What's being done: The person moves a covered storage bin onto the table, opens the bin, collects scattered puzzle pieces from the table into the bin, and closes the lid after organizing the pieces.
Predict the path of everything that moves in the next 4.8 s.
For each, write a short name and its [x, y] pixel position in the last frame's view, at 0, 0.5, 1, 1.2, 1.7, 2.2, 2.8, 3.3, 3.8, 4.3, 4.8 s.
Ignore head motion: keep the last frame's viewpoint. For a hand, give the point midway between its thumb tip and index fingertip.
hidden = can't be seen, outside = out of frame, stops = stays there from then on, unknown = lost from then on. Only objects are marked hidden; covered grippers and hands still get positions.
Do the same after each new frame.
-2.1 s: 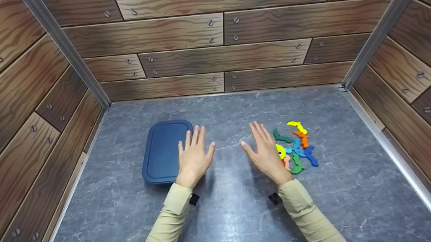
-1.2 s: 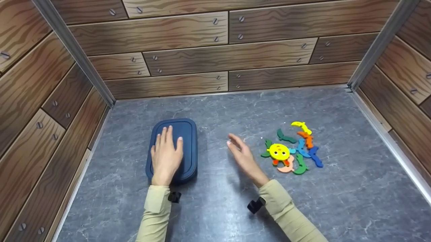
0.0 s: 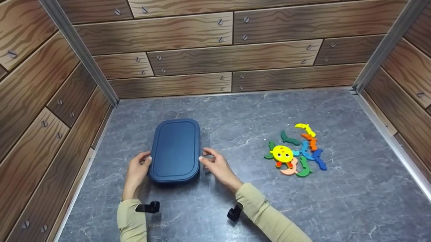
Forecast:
dark blue plastic lid: [176, 150] [175, 150] [175, 150] [176, 150] [178, 151] [182, 151] [185, 151] [191, 152] [194, 152] [199, 153] [204, 154]
dark blue storage bin: [176, 155] [176, 155] [176, 155] [177, 155] [179, 155] [183, 156] [186, 156] [191, 157] [195, 157] [199, 158] [204, 158]
left hand: [159, 157] [159, 161] [160, 161] [160, 161] [163, 162] [166, 163] [169, 164] [175, 164] [178, 164] [183, 164] [187, 165]
right hand: [209, 155] [205, 157] [205, 157] [205, 157] [209, 157] [212, 158] [215, 159] [221, 160] [225, 160] [229, 161] [234, 162]

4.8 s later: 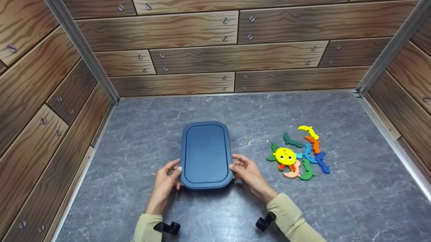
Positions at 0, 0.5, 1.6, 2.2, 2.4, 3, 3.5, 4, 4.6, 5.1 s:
dark blue plastic lid: [206, 155] [213, 155] [227, 158] [234, 159] [236, 159] [242, 160] [244, 160] stops
dark blue storage bin: [206, 159] [213, 160] [227, 162] [233, 163] [236, 164] [241, 164] [244, 165] stops
left hand: [189, 166] [195, 166] [208, 167] [215, 168] [217, 168] [223, 169] [225, 169] [226, 170] stops
right hand: [236, 163] [243, 164] [257, 167] [265, 168] [267, 168] [273, 169] [275, 170] stops

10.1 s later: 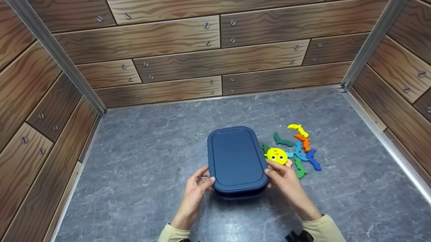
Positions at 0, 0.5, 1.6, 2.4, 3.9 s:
dark blue plastic lid: [236, 159] [236, 159] [221, 157] [206, 157] [184, 161]
left hand: [218, 173] [217, 174] [202, 174] [188, 176] [167, 181]
right hand: [270, 166] [268, 168] [253, 169] [239, 171] [214, 177]

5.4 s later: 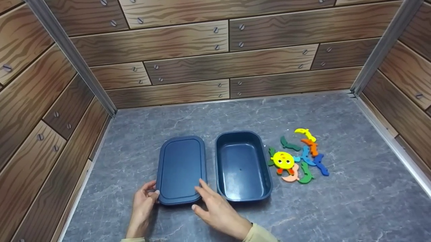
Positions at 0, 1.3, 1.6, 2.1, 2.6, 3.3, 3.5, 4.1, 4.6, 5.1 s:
left hand: [166, 187] [172, 192] [176, 193] [176, 194] [175, 191] [202, 179] [208, 178] [226, 173] stops
right hand: [200, 196] [205, 201] [205, 202] [205, 204] [203, 202] [211, 203] [217, 200] [237, 193] [248, 190] [262, 183]

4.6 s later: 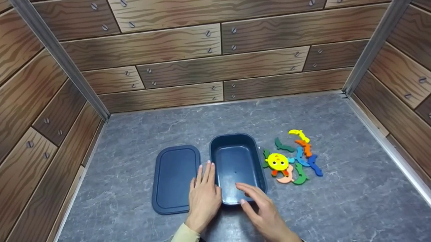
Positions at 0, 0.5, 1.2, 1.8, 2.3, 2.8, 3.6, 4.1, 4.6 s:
right hand: [242, 193] [257, 186] [274, 174] [281, 165] [281, 166] [279, 164] [278, 164] [280, 162] [283, 159]

